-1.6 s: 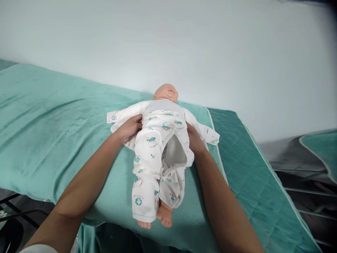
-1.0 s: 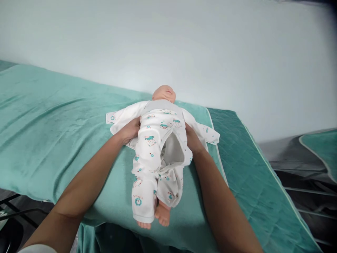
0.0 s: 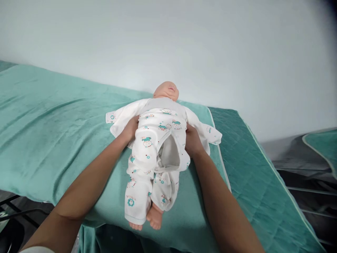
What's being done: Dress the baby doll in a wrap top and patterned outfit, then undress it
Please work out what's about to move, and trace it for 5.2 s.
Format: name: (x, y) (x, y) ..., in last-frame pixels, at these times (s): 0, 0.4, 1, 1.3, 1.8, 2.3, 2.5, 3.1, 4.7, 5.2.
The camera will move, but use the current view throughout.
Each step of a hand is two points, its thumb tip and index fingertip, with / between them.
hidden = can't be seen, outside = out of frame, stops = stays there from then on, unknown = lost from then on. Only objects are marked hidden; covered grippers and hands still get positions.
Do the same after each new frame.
left hand: (150, 119)/(153, 122) (146, 122)/(148, 117) (154, 116)/(154, 112) (155, 115)/(152, 117) (153, 104)/(149, 107) (151, 105)/(149, 108) (149, 103)/(148, 106) (144, 113)/(150, 107) (150, 123)/(151, 124) (147, 117)/(149, 124)
right hand: (173, 128)/(171, 126) (182, 124)/(180, 125) (174, 118)/(175, 119) (168, 121)/(174, 123) (167, 103)/(171, 111) (171, 112)/(174, 116) (171, 109)/(172, 112) (178, 119)/(172, 113) (170, 126)/(167, 123) (170, 127)/(169, 127)

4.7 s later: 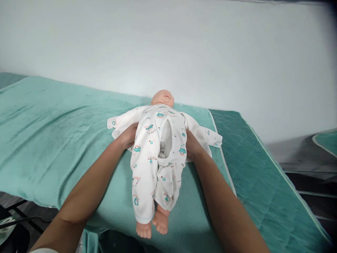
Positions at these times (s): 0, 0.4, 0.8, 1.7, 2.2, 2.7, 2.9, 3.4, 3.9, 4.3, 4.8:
white patterned baby pants: (158, 156) (158, 155) (158, 154) (153, 167) (151, 174) (152, 173) (152, 181) (149, 185) (150, 179) (148, 176) (155, 170)
left hand: (151, 127)/(152, 129) (148, 122)/(150, 128) (146, 125)/(151, 124) (133, 215)/(137, 214) (116, 216)/(119, 216) (164, 215)/(164, 207) (163, 213)/(165, 215) (145, 244)/(152, 243) (136, 231)/(139, 224) (125, 228)/(125, 228) (133, 159)/(140, 154)
right hand: (171, 130)/(168, 127) (170, 131)/(169, 131) (171, 130)/(170, 126) (151, 216)/(145, 208) (155, 240)/(146, 233) (172, 207)/(168, 203) (179, 233)/(174, 232) (176, 252)/(171, 252) (171, 247)/(169, 242) (176, 229)/(172, 223) (172, 169)/(169, 161)

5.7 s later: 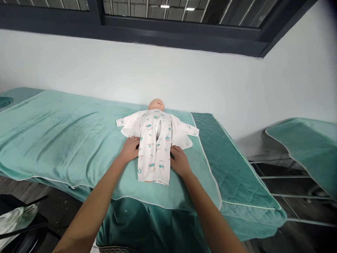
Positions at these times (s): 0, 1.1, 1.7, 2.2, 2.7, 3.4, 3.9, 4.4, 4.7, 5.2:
left hand: (141, 146)/(141, 149) (152, 128)/(152, 130) (153, 111)/(155, 110) (158, 110)/(159, 110) (158, 109)/(157, 111) (156, 109)/(157, 112) (157, 109)/(156, 113) (155, 109)/(159, 110) stops
right hand: (168, 154)/(166, 156) (161, 136)/(160, 136) (161, 109)/(163, 111) (162, 111)/(163, 114) (160, 107)/(158, 109) (158, 111)/(159, 111) (158, 113)/(158, 111) (161, 108)/(160, 110) (163, 111)/(160, 112) (164, 110)/(159, 113)

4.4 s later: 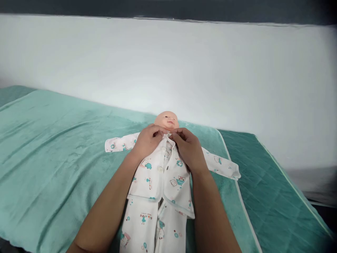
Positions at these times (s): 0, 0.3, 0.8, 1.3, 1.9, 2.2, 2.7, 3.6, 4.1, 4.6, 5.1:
left hand: (161, 133)/(169, 134) (160, 134)/(169, 135) (159, 135)/(170, 136) (159, 135)/(170, 137) (158, 134)/(170, 135) (159, 133)/(168, 133) (165, 147)/(163, 149) (168, 154)/(166, 156) (171, 157)/(165, 155) (169, 156)/(166, 152) (166, 173)/(160, 173)
right hand: (173, 134)/(170, 135) (175, 138)/(170, 138) (177, 137)/(169, 140) (177, 137)/(170, 140) (178, 144)/(164, 141) (175, 143)/(166, 137) (165, 155)/(170, 155) (171, 157)/(169, 153) (164, 159)/(166, 155) (163, 162)/(165, 151) (165, 176)/(168, 177)

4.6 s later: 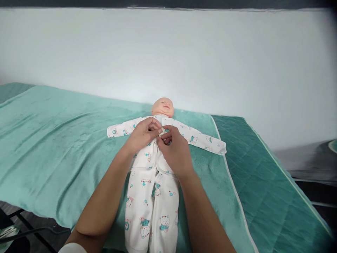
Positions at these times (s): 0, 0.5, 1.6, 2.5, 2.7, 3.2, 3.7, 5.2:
left hand: (164, 130)/(161, 129) (161, 143)/(157, 145) (164, 146)/(159, 147) (156, 149)/(161, 145) (155, 150)/(159, 144) (156, 150)/(161, 148) (141, 124)/(141, 127) (123, 232)/(132, 215)
right hand: (159, 138)/(161, 129) (161, 149)/(163, 149) (163, 142)/(165, 152) (163, 141)/(165, 147) (161, 147)/(164, 151) (170, 139)/(172, 144) (172, 136)/(171, 126) (174, 239)/(175, 218)

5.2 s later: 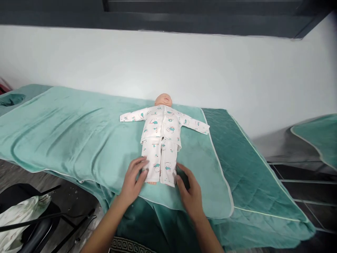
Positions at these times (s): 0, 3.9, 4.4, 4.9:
bunched cream baby clothes with green print: (21, 217) hidden hidden (189, 171)
right hand: (176, 176)/(177, 165) (183, 159)/(181, 156) (138, 196)/(140, 172) (191, 169)/(184, 155)

